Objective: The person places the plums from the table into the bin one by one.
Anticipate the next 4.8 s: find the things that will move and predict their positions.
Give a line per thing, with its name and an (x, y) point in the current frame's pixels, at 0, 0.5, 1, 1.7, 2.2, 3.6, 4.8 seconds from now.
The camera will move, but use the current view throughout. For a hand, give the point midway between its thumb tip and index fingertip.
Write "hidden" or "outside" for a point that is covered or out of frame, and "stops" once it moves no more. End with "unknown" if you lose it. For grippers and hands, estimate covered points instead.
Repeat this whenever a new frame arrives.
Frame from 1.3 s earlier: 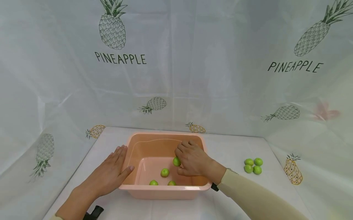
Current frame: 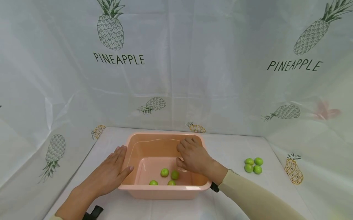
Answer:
green plum: (258, 169) (258, 169) (258, 169) (258, 169) (259, 170) (260, 165) (209, 142)
right hand: (181, 157) (201, 145) (241, 147) (265, 165) (265, 173) (266, 168) (214, 142)

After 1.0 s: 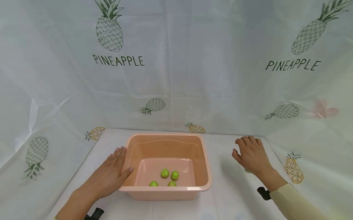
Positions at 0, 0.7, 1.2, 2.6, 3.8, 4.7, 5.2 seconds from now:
green plum: (258, 169) (258, 169) (258, 170) (260, 165) (208, 142) (175, 153) (173, 155)
right hand: (240, 147) (265, 165) (264, 172) (266, 168) (213, 142) (179, 154) (177, 155)

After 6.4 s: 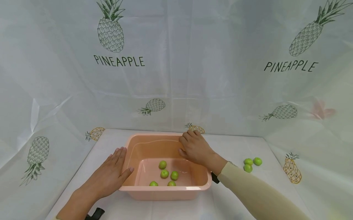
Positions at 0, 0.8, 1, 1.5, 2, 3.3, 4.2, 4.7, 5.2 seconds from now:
green plum: (258, 161) (258, 161) (258, 161) (258, 161) (257, 162) (252, 149) (221, 145) (198, 142) (183, 150)
right hand: (182, 147) (247, 147) (259, 151) (263, 163) (263, 166) (256, 153) (226, 147) (202, 146) (186, 153)

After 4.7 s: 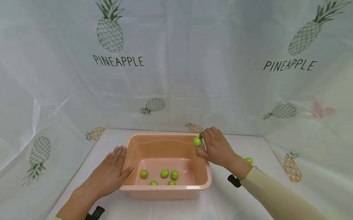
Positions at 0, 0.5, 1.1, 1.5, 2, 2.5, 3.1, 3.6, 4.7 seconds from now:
green plum: (197, 142) (182, 149) (183, 150) (187, 168) stops
green plum: (248, 167) (248, 167) (248, 167) (248, 167) (248, 167) (248, 167) (248, 167) (247, 166) (233, 153)
right hand: (201, 145) (186, 152) (186, 153) (187, 150) (221, 143) (252, 157) (254, 170) (255, 171) (239, 156)

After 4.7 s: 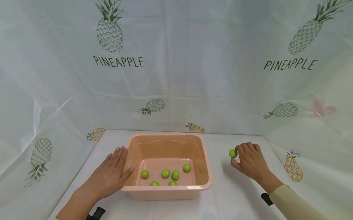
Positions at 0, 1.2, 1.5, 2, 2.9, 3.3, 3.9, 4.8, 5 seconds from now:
green plum: (233, 153) (186, 144) (180, 146) (179, 148) (186, 162) stops
right hand: (240, 156) (191, 146) (184, 149) (182, 150) (198, 140) (231, 141) (254, 160) (255, 163) (256, 162)

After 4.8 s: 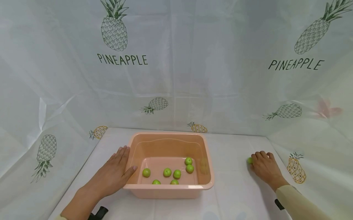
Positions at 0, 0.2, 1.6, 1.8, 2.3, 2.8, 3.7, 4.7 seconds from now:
green plum: (250, 161) (251, 159) (228, 144) (221, 140) (190, 142) (182, 147) (192, 169) (192, 169)
right hand: (258, 164) (259, 163) (235, 146) (227, 142) (195, 145) (185, 150) (203, 153) unknown

